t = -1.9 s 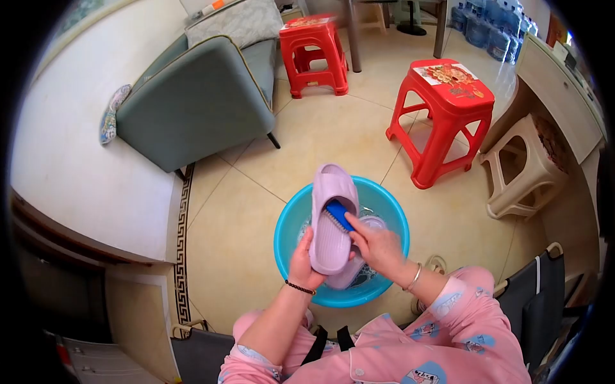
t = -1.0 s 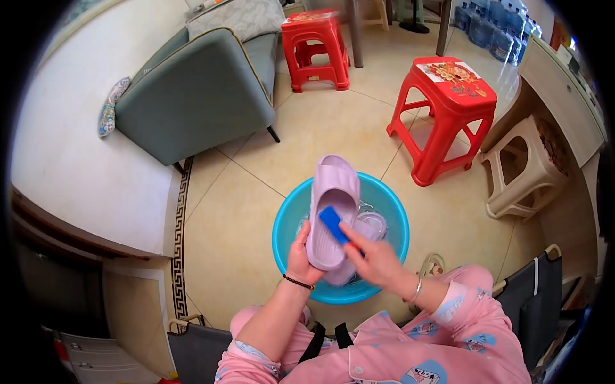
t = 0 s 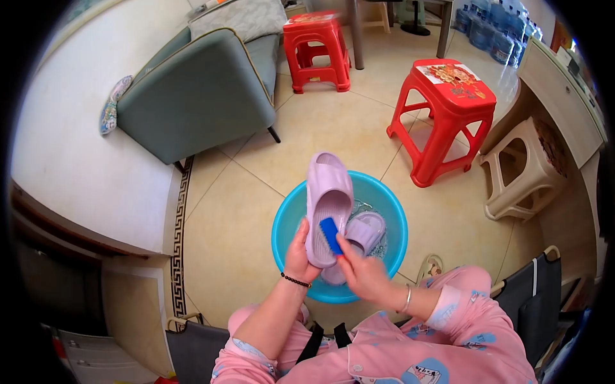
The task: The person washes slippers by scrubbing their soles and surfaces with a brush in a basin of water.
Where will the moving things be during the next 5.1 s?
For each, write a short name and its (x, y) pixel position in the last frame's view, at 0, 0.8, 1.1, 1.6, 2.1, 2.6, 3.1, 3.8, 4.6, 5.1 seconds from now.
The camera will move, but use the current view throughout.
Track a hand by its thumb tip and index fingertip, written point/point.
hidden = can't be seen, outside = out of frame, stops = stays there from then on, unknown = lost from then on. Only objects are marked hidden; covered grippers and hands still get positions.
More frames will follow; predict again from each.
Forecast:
lilac slipper: (328, 209) (328, 211) (333, 210) (326, 209) (325, 208) (324, 213) (329, 214) (329, 210) (336, 209) (352, 220)
blue scrub brush: (332, 238) (331, 245) (343, 219) (327, 248) (325, 252) (318, 262) (322, 245) (322, 259) (353, 213) (361, 211)
left hand: (305, 220)/(329, 214) (310, 219)/(334, 214) (311, 220)/(331, 213) (303, 218)/(329, 212) (296, 217)/(328, 212) (298, 216)/(331, 213) (309, 220)/(336, 218) (307, 218)/(340, 216) (339, 250)/(337, 219) (346, 262)/(356, 232)
right hand: (340, 262)/(340, 238) (340, 270)/(339, 243) (348, 243)/(352, 217) (339, 268)/(340, 241) (336, 280)/(335, 250) (334, 284)/(327, 257) (338, 271)/(331, 245) (341, 278)/(333, 254) (357, 229)/(362, 212) (359, 218)/(360, 207)

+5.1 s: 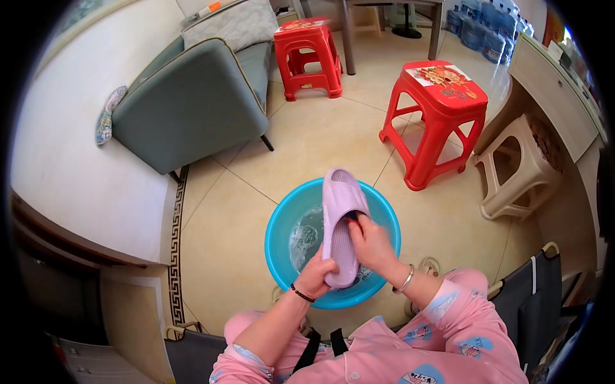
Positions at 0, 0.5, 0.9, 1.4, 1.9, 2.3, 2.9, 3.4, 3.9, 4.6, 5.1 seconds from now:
lilac slipper: (342, 227) (341, 227) (308, 218) (306, 220) (316, 220) (315, 217) (306, 214) (311, 217) (319, 228) (312, 224) (317, 225)
blue scrub brush: (352, 217) (350, 220) (327, 246) (326, 250) (339, 212) (351, 198) (332, 232) (325, 230) (332, 216) (309, 259) (329, 227)
left hand: (337, 269)/(347, 238) (336, 271)/(342, 237) (315, 256)/(314, 227) (312, 244)/(307, 223) (309, 235)/(310, 221) (309, 233)/(313, 220) (299, 230)/(303, 218) (307, 238)/(316, 238) (308, 236)/(337, 239) (290, 237)/(319, 237) (295, 236)/(329, 238)
right hand: (350, 224)/(351, 213) (350, 232)/(353, 218) (336, 264)/(336, 245) (339, 269)/(335, 249) (353, 236)/(348, 212) (360, 223)/(357, 201) (351, 252)/(343, 234) (342, 254)/(336, 233) (343, 244)/(339, 222) (333, 270)/(324, 251) (344, 249)/(339, 228)

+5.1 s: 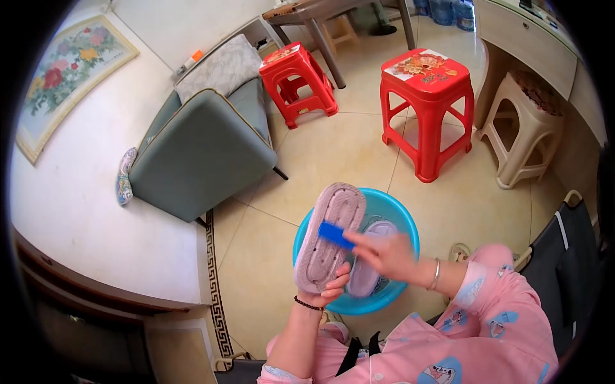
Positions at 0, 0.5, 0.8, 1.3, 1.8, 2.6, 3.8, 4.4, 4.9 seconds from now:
blue scrub brush: (338, 236) (328, 269) (341, 232) (333, 264) (333, 280) (337, 260) (347, 234) (337, 279) (341, 261)
left hand: (312, 251)/(343, 246) (314, 253)/(341, 249) (319, 250)/(345, 244) (312, 243)/(327, 226) (303, 247)/(334, 230) (304, 242)/(334, 229) (304, 243)/(338, 231) (303, 243)/(331, 230) (302, 242)/(330, 229)
right hand: (356, 253)/(347, 235) (350, 278)/(340, 260) (354, 248)/(348, 228) (351, 276)/(336, 256) (348, 287)/(336, 269) (348, 273)/(341, 253) (355, 247)/(351, 227) (351, 286)/(343, 268) (353, 273)/(345, 256)

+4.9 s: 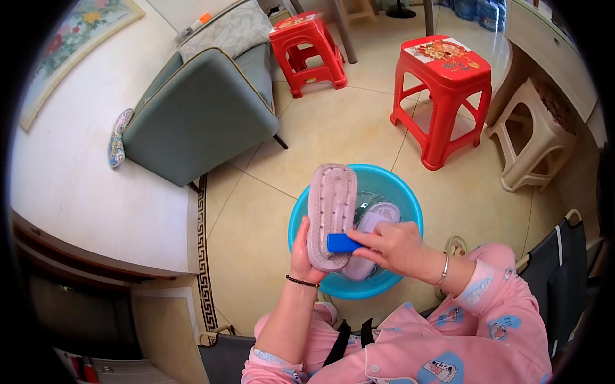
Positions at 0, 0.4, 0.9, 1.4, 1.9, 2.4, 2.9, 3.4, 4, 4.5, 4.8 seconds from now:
lilac slipper: (332, 217) (318, 211) (309, 210) (325, 207) (342, 214) (354, 221) (351, 220) (350, 219) (347, 217) (353, 220) (344, 215)
blue scrub brush: (346, 243) (349, 239) (351, 225) (358, 209) (365, 191) (360, 199) (363, 189) (358, 199) (368, 187) (367, 186) (341, 241)
left hand: (303, 216)/(335, 205) (293, 218)/(325, 202) (290, 219)/(319, 201) (302, 217)/(332, 202) (308, 215)/(346, 208) (323, 220)/(353, 217) (327, 222)/(355, 222) (326, 221)/(351, 219) (319, 219)/(351, 213) (324, 221)/(357, 214) (316, 219)/(343, 212)
right hand: (357, 256)/(351, 237) (359, 258)/(353, 236) (360, 244)/(356, 223) (367, 224)/(363, 201) (373, 207)/(372, 185) (365, 220)/(363, 195) (371, 207)/(370, 181) (364, 220)/(361, 195) (371, 209)/(371, 184) (374, 206)/(374, 181) (356, 256)/(346, 234)

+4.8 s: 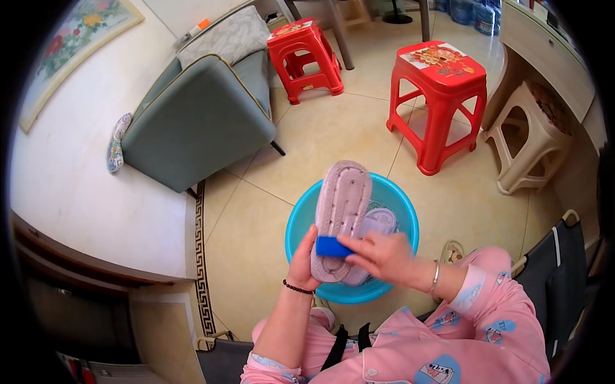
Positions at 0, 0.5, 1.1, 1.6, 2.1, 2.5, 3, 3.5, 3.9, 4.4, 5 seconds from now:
lilac slipper: (340, 221) (340, 221) (336, 220) (327, 215) (323, 214) (342, 219) (347, 224) (339, 220) (332, 217) stops
blue scrub brush: (336, 247) (338, 239) (348, 217) (342, 229) (333, 252) (355, 196) (354, 196) (346, 209) (332, 245) (330, 245) (339, 219)
left hand: (312, 225)/(338, 218) (309, 225)/(334, 218) (309, 228)/(337, 218) (309, 230)/(332, 218) (305, 225)/(332, 212) (308, 224)/(346, 218) (318, 227)/(346, 224) (310, 225)/(340, 219) (303, 222)/(333, 214) (294, 223)/(332, 215) (315, 236)/(327, 220)
right hand: (352, 261)/(341, 239) (352, 257)/(342, 233) (359, 233)/(354, 208) (355, 249)/(344, 225) (353, 267)/(337, 247) (370, 218)/(363, 194) (369, 217)/(364, 193) (361, 228)/(354, 205) (354, 255)/(339, 238) (353, 260)/(340, 242) (357, 238)/(349, 217)

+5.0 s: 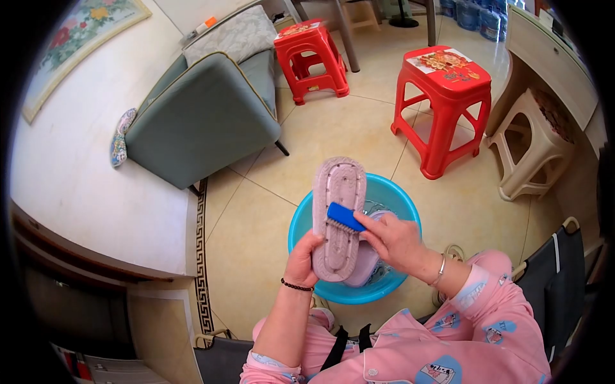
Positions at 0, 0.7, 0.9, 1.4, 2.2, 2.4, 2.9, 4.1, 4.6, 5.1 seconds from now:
lilac slipper: (338, 219) (347, 230) (339, 227) (345, 231) (340, 228) (347, 234) (347, 233) (345, 234) (344, 234) (336, 228)
blue scrub brush: (346, 219) (364, 189) (344, 223) (356, 200) (347, 216) (365, 185) (361, 190) (363, 188) (365, 184) (346, 221)
left hand: (320, 235)/(333, 220) (342, 252)/(345, 227) (336, 243)/(339, 226) (343, 249)/(344, 232) (336, 245)/(340, 226) (341, 249)/(346, 230) (339, 248)/(347, 229) (328, 245)/(345, 227) (325, 246)/(342, 225) (321, 242)/(338, 223)
right hand: (363, 238)/(356, 217) (376, 209)/(374, 188) (364, 239)/(357, 218) (370, 221)/(366, 198) (361, 239)/(355, 217) (378, 205)/(376, 184) (374, 211)/(371, 189) (375, 210)/(373, 188) (375, 206)/(373, 185) (362, 241)/(357, 218)

